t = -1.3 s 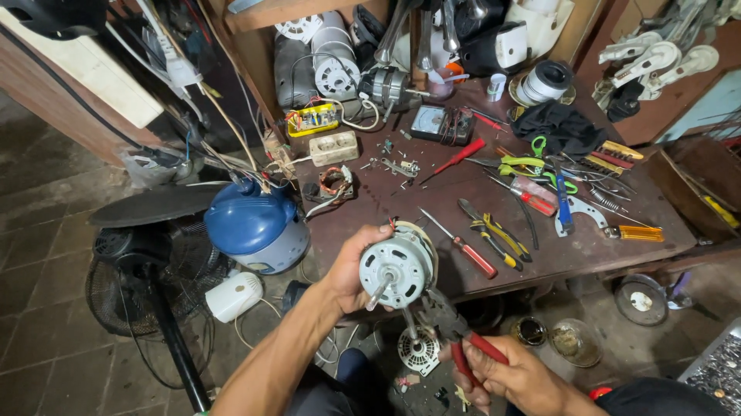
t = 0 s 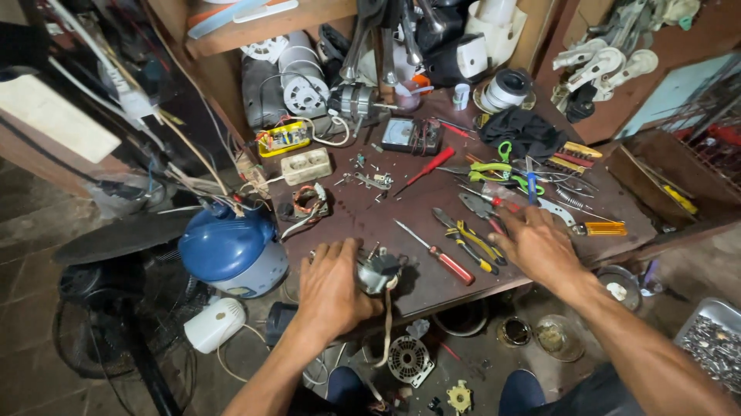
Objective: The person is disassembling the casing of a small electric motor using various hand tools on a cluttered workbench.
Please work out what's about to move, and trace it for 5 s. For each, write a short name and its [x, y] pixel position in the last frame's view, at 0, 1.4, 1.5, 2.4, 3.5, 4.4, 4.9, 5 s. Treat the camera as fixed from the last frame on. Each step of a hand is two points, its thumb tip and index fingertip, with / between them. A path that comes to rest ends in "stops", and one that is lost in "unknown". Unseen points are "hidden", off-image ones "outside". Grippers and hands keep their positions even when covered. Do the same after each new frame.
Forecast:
small silver electric motor with white cable: [376, 273] [391, 252] [395, 242] [398, 244] [390, 249] stops
red-handled pliers: [492, 216] [469, 230] stops
screwdriver with translucent red handle: [437, 252] [477, 232] [472, 243] [451, 271] [442, 240] [449, 234] stops
left hand: [378, 312]/[358, 246] [415, 264]/[371, 241] [419, 246]/[367, 242] [411, 254]/[393, 214] [388, 242]/[377, 225] [369, 230]/[377, 225] stops
right hand: [493, 239]/[497, 214] [491, 247]/[479, 225] [492, 268]/[475, 237] [458, 282]/[444, 262] [438, 249]/[449, 242] [422, 236]/[433, 232] [425, 239]/[431, 243] [431, 238]/[433, 244]

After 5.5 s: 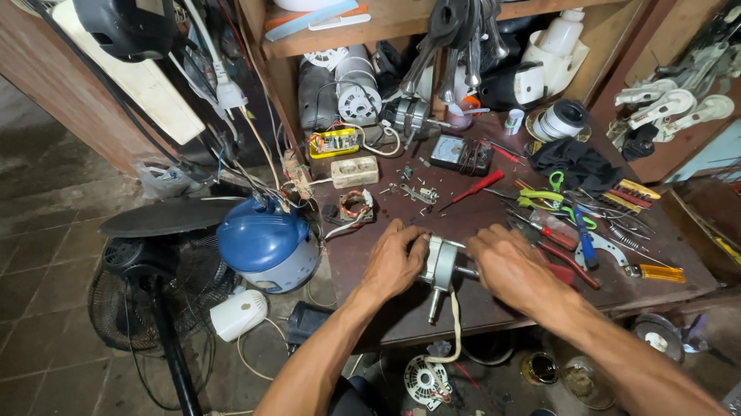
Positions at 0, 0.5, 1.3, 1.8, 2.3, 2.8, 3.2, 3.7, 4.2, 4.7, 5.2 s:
small silver electric motor with white cable: [439, 262] [438, 262] [441, 263] [440, 265] [437, 263] [435, 262] [433, 251] stops
screwdriver with translucent red handle: [502, 257] [504, 255] [488, 255] [504, 238] [499, 220] [518, 248] [500, 291] [486, 284] [488, 279] [491, 274] [507, 265]
left hand: [423, 240]/[427, 238] [424, 240]/[428, 238] [426, 239]/[426, 241] [427, 240]/[429, 242] [434, 213]/[435, 212] [455, 299]/[412, 272] [444, 277]/[417, 254] stops
right hand: [477, 257]/[479, 261] [475, 254]/[480, 259] [462, 253]/[455, 247] [474, 244]/[474, 245] [475, 215]/[475, 209] [507, 259]/[502, 233] [505, 301]/[492, 280] [486, 291]/[471, 280] [483, 269]/[477, 289] [493, 270]/[489, 264] [465, 264]/[471, 260]

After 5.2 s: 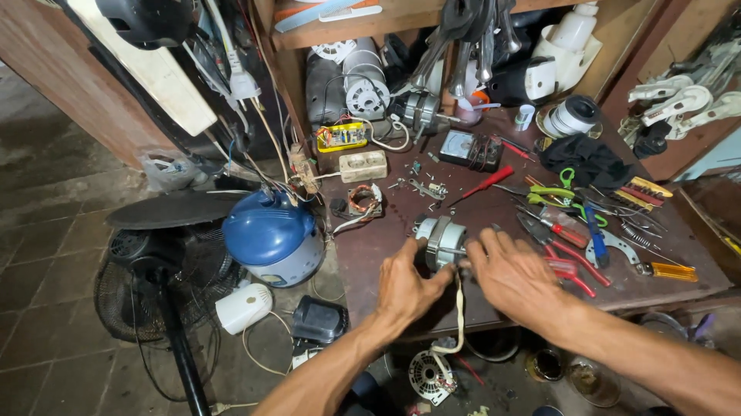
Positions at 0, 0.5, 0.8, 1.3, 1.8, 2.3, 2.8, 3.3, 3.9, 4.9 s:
small silver electric motor with white cable: [440, 243] [439, 245] [439, 244] [440, 244] [439, 245] [438, 245] [441, 249] [443, 249] [442, 254] [451, 257]
screwdriver with translucent red handle: [515, 260] [512, 260] [511, 258] [513, 264] [513, 262] [511, 265] [511, 282] [500, 281] [509, 238] [546, 311]
left hand: [450, 270]/[427, 244] [412, 262]/[426, 240] [414, 258]/[428, 240] [414, 256]/[429, 240] [414, 259]/[429, 241] [418, 255]/[427, 241] [419, 268]/[425, 263] [427, 271]/[431, 265] [412, 234]/[412, 228] [473, 258]/[439, 235]
right hand: [472, 258]/[478, 254] [479, 264]/[473, 260] [475, 250]/[474, 254] [465, 261]/[471, 255] [472, 259]/[465, 249] [468, 265]/[462, 253] [474, 276]/[474, 273] [455, 284]/[456, 266] [477, 235]/[479, 230] [506, 255]/[497, 283]

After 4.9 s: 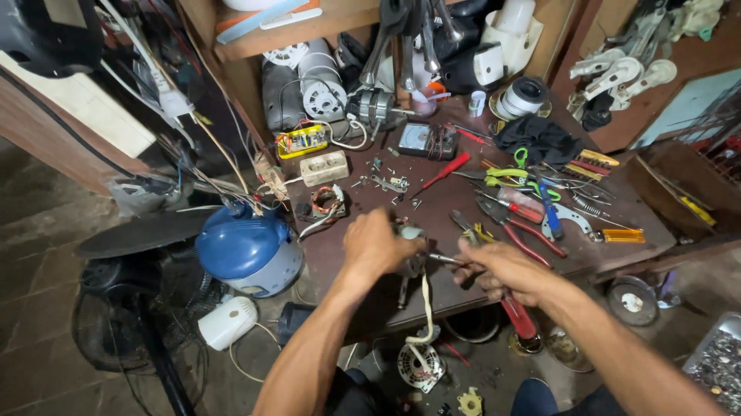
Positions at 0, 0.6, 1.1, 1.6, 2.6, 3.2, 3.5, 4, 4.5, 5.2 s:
small silver electric motor with white cable: [409, 248] [418, 264] [411, 255] stops
screwdriver with translucent red handle: [500, 289] [487, 287] [498, 255] [472, 274] [469, 271] [486, 245] [487, 253] [479, 253] [480, 255] [488, 253]
left hand: [424, 246]/[393, 228] [403, 289]/[397, 208] [417, 275]/[389, 240] [425, 275]/[402, 235] [426, 277]/[400, 243] [427, 277]/[398, 241] [432, 283]/[398, 240] [429, 276]/[394, 241] stops
right hand: [457, 239]/[454, 268] [446, 306]/[443, 274] [462, 233]/[460, 220] [470, 278]/[454, 259] [452, 257]/[448, 277] [448, 252]/[452, 250] [446, 258]/[447, 257] [436, 252]/[435, 250] stops

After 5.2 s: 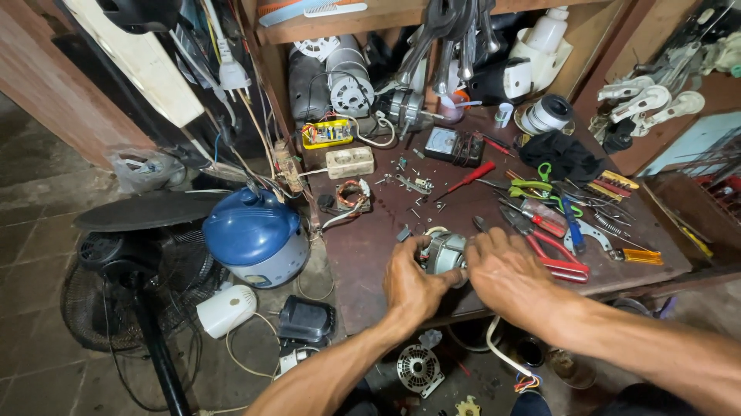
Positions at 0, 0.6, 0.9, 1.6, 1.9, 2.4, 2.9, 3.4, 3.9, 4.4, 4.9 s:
screwdriver with translucent red handle: [524, 261] [518, 260] [524, 258] [533, 254] [498, 253] [504, 216] [518, 262] [519, 267] [530, 286] [541, 301] [511, 273]
left hand: [461, 278]/[429, 245] [455, 278]/[428, 244] [458, 278]/[430, 245] [461, 283]/[429, 247] [461, 285]/[432, 249] [433, 252]/[431, 249] [408, 234]/[408, 237] [418, 200]/[416, 200] [463, 281]/[429, 273] [458, 275]/[430, 254] [463, 276]/[425, 231]
right hand: [471, 260]/[472, 256] [466, 251]/[467, 253] [470, 258]/[471, 252] [485, 248]/[476, 245] [448, 261]/[466, 262] [453, 213]/[455, 213] [459, 270]/[469, 242] [461, 265]/[471, 237] [479, 268]/[476, 279] [495, 287]/[493, 284] [510, 280]/[495, 256]

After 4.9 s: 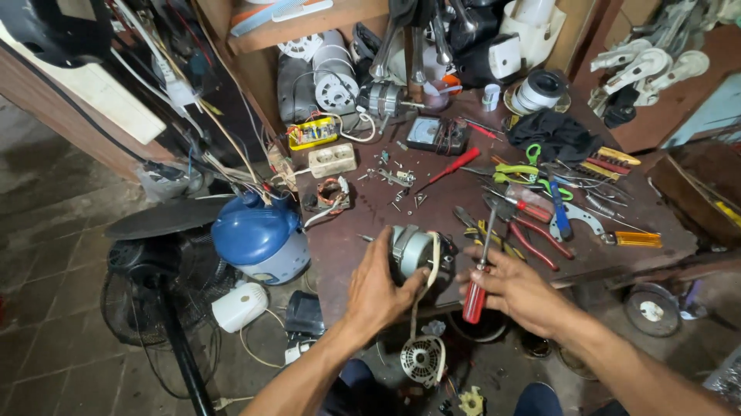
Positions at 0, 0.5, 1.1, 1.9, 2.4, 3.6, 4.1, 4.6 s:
screwdriver with translucent red handle: [480, 268] [470, 286] [468, 283] [476, 275] [484, 282] [482, 279] stops
left hand: [425, 274]/[391, 229] [422, 279]/[394, 245] [425, 270]/[396, 238] [429, 274]/[404, 242] [388, 278]/[402, 252] [390, 275]/[403, 251] [398, 267]/[403, 254] [396, 274]/[402, 255]
right hand: [476, 276]/[467, 251] [474, 296]/[455, 275] [469, 291]/[452, 275] [465, 277]/[470, 263] [457, 279]/[460, 267] [460, 273]/[456, 271] [456, 264]/[458, 263] [451, 265]/[458, 267]

